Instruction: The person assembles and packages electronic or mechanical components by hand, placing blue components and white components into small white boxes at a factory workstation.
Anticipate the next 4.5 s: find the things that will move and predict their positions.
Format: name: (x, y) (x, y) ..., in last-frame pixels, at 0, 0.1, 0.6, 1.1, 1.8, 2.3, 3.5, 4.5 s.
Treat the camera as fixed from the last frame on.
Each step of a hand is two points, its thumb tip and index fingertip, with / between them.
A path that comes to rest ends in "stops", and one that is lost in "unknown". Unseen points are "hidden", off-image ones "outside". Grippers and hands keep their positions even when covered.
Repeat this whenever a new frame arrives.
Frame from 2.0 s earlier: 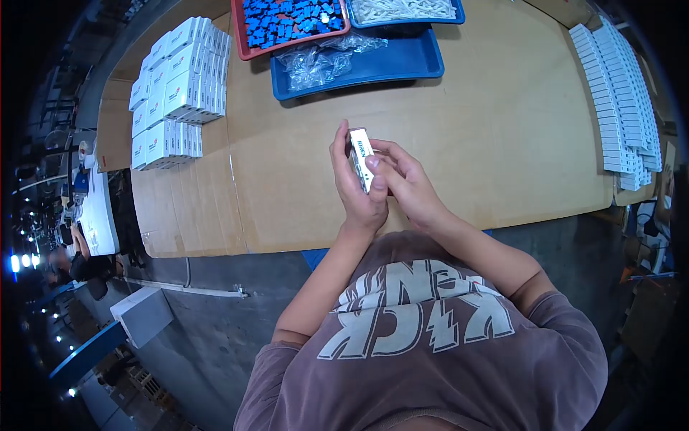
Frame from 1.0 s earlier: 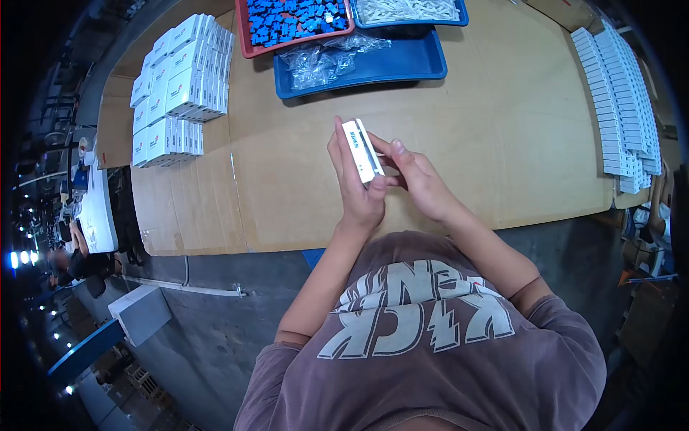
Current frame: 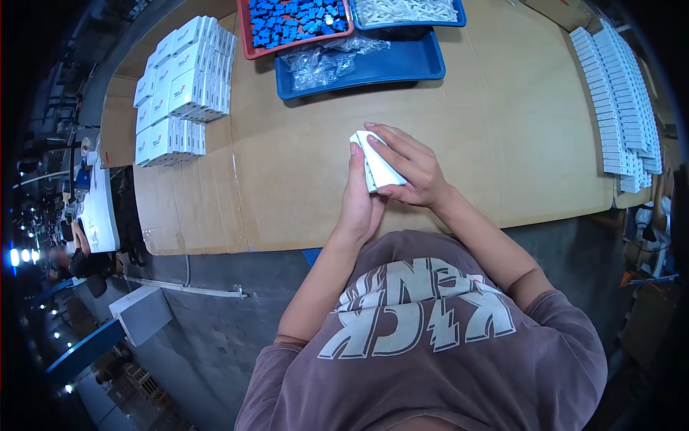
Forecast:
white square housing base with holes: (367, 165) (369, 165) (354, 144) (351, 144) (353, 150) (348, 148) (357, 160) (366, 163)
white square housing cover: (382, 163) (384, 163) (368, 138) (365, 142) (363, 145) (361, 144) (369, 150) (381, 163)
left hand: (348, 147)/(381, 137) (351, 146)/(383, 137) (358, 140)/(348, 120) (354, 140)/(365, 134) (347, 144)/(369, 144) (349, 146)/(351, 129) (344, 154)/(350, 118) (359, 175)/(363, 122)
right hand: (374, 193)/(372, 140) (378, 192)/(374, 139) (385, 153)/(371, 126) (378, 166)/(372, 137) (379, 165)/(372, 142) (380, 168)/(367, 140) (374, 180)/(374, 143) (394, 142)/(371, 152)

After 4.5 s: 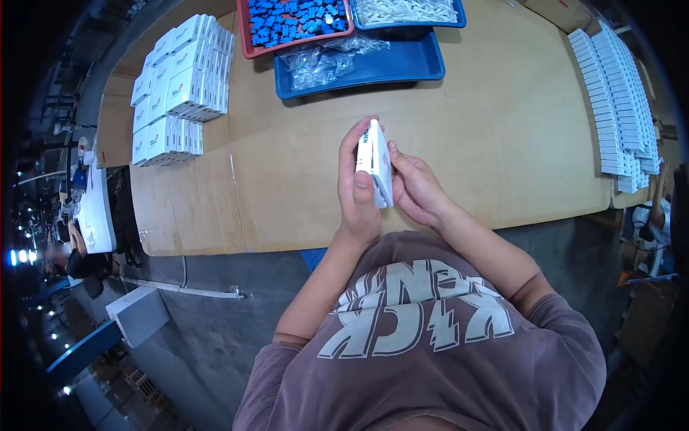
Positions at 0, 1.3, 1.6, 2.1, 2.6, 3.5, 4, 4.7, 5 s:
white square housing base with holes: (367, 163) (363, 160) (351, 145) (372, 168) (385, 149) (359, 147) (362, 151) (357, 154) (378, 155)
white square housing cover: (382, 163) (376, 153) (364, 144) (387, 166) (397, 143) (371, 145) (374, 148) (369, 148) (389, 146)
left hand: (361, 175)/(364, 121) (371, 173)/(355, 127) (349, 154)/(341, 117) (354, 145)/(390, 137) (362, 146)/(386, 134) (356, 143)/(377, 144) (360, 146)/(383, 150) (354, 150)/(369, 141) (397, 175)/(358, 122)
right hand: (395, 142)/(371, 152) (377, 161)/(362, 142) (377, 176)/(371, 135) (377, 195)/(372, 138) (405, 172)/(389, 124) (385, 168)/(378, 139) (388, 168)/(382, 143) (385, 169)/(375, 145) (402, 140)/(382, 145)

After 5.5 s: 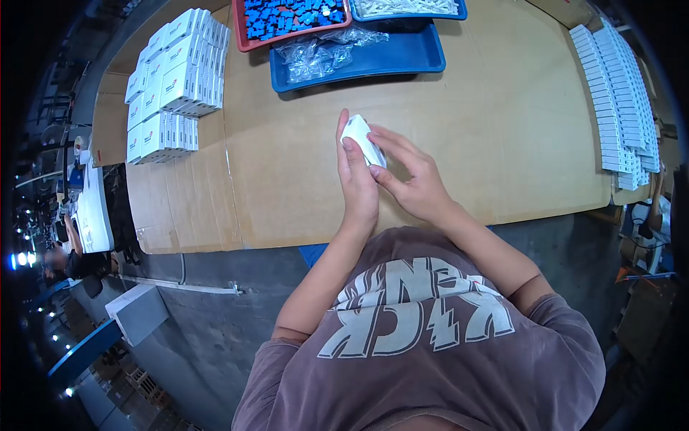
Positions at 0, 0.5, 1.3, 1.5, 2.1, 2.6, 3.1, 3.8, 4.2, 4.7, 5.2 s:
white square housing base with holes: (356, 143) (357, 153) (369, 157) (371, 153) (368, 156) (366, 152) (369, 168) (373, 179) (381, 147) (359, 146) (358, 146)
white square housing cover: (367, 141) (367, 145) (384, 157) (382, 152) (377, 149) (379, 147) (383, 164) (389, 176) (394, 142) (374, 145) (370, 145)
left hand: (341, 138)/(348, 115) (338, 149)/(349, 116) (362, 170)/(368, 117) (371, 167)/(359, 118) (376, 167)/(360, 126) (384, 174)/(348, 116) (336, 140)/(383, 131) (349, 149)/(391, 146) (393, 153)/(370, 124) (355, 141)/(378, 139) (358, 143)/(377, 144)
right hand: (372, 173)/(373, 137) (374, 173)/(372, 140) (398, 141)/(369, 149) (391, 138)/(369, 147) (377, 156)/(363, 140) (385, 143)/(363, 135) (381, 200)/(365, 137) (383, 206)/(376, 151) (410, 129)/(382, 118) (391, 167)/(381, 140) (387, 167)/(378, 139)

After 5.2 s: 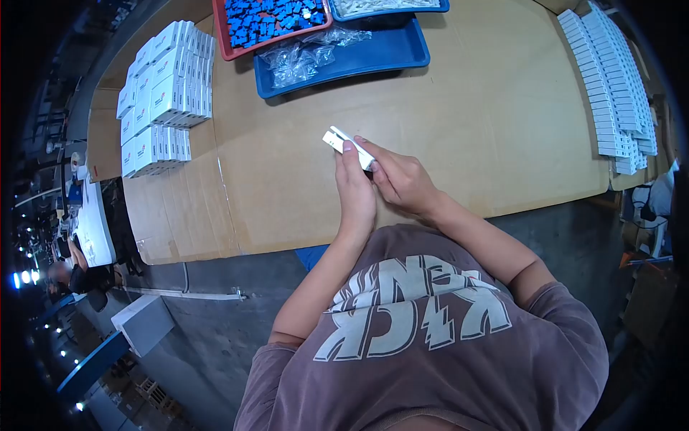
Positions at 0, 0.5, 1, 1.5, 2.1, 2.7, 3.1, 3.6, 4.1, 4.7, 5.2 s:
white square housing base with holes: (343, 148) (341, 155) (341, 153) (358, 146) (336, 147) (333, 158) (343, 163) (357, 155) (349, 164) (331, 153) (369, 172)
white square housing cover: (355, 145) (352, 151) (352, 147) (369, 145) (347, 146) (344, 152) (358, 163) (367, 152) (359, 160) (345, 154) (375, 142)
left hand: (343, 144)/(363, 144) (339, 151)/(364, 155) (338, 149)/(356, 141) (382, 165)/(331, 110) (318, 149)/(329, 114) (318, 156)/(324, 117) (335, 173)/(345, 120) (372, 169)/(340, 118) (362, 182)/(336, 130) (317, 155)/(338, 124) (330, 152)/(375, 145)
right hand: (374, 166)/(362, 139) (373, 173)/(363, 147) (371, 169)/(359, 144) (372, 147)/(363, 130) (353, 177)/(352, 138) (358, 175)/(350, 141) (381, 144)/(356, 152) (373, 142)/(359, 139) (361, 163)/(352, 139) (356, 202)/(353, 135) (381, 165)/(368, 121)

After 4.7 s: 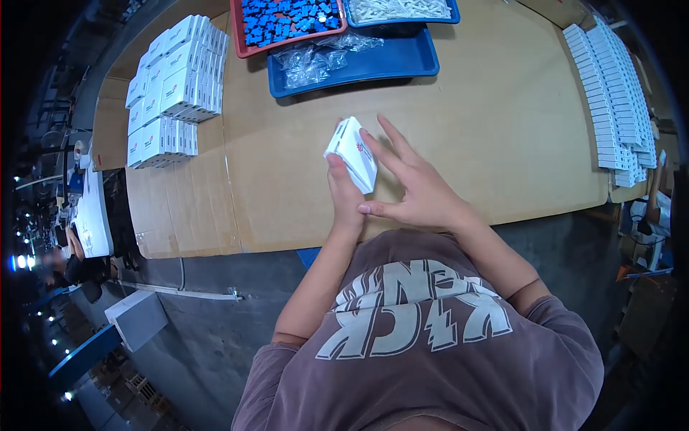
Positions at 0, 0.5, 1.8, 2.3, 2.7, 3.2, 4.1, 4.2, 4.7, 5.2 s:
white square housing base with holes: (342, 153) (377, 175) (346, 129) stops
white square housing cover: (357, 154) (389, 143) (385, 131) (392, 129) stops
small clear plastic bag: hidden hidden hidden (333, 63) (351, 104) (357, 116) (358, 118) (356, 124) (360, 135) (355, 125)
left hand: (330, 154)/(350, 126) (341, 153)/(384, 148) (361, 164)/(350, 147) (361, 167)/(350, 147) (340, 128)/(343, 119) (335, 123)/(345, 126) (350, 134)/(351, 133) (354, 137)/(354, 136) (360, 135)/(358, 133) (360, 139)/(358, 139)
right hand: (366, 201)/(365, 137) (392, 167)/(380, 124) (366, 123)/(369, 103) (329, 79)/(345, 62) (383, 101)/(366, 105) (379, 104)/(374, 100) (377, 120)/(378, 109) (367, 132)/(365, 121) (367, 126)/(365, 125) (369, 121)/(365, 113)

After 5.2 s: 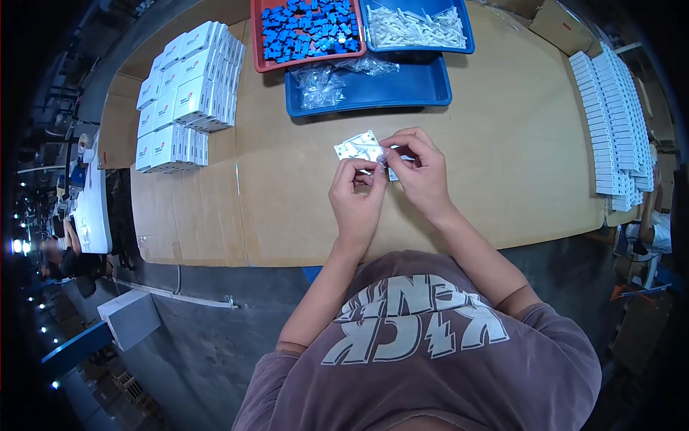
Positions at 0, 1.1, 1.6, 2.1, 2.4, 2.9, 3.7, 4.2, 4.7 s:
small clear plastic bag: (372, 154) (376, 166) (371, 179) (386, 184) (388, 192) (387, 203) (388, 199) (389, 197) (372, 174)
small white plastic component: hidden hidden hidden hidden hidden hidden (435, 23) (441, 7) (399, 120)
left hand: (377, 167)/(374, 168) (395, 182)/(381, 149) (391, 182)/(374, 157) (393, 188)/(395, 182) (380, 174)/(400, 184) (383, 185)/(406, 191) unknown
right hand: (386, 152)/(383, 144) (388, 162)/(379, 153) (393, 157)/(389, 148) (388, 175)/(382, 193) (400, 163)/(393, 168) (439, 22)/(433, 16) (434, 23)/(428, 20) (439, 8)/(436, 5) (406, 116)/(402, 116)

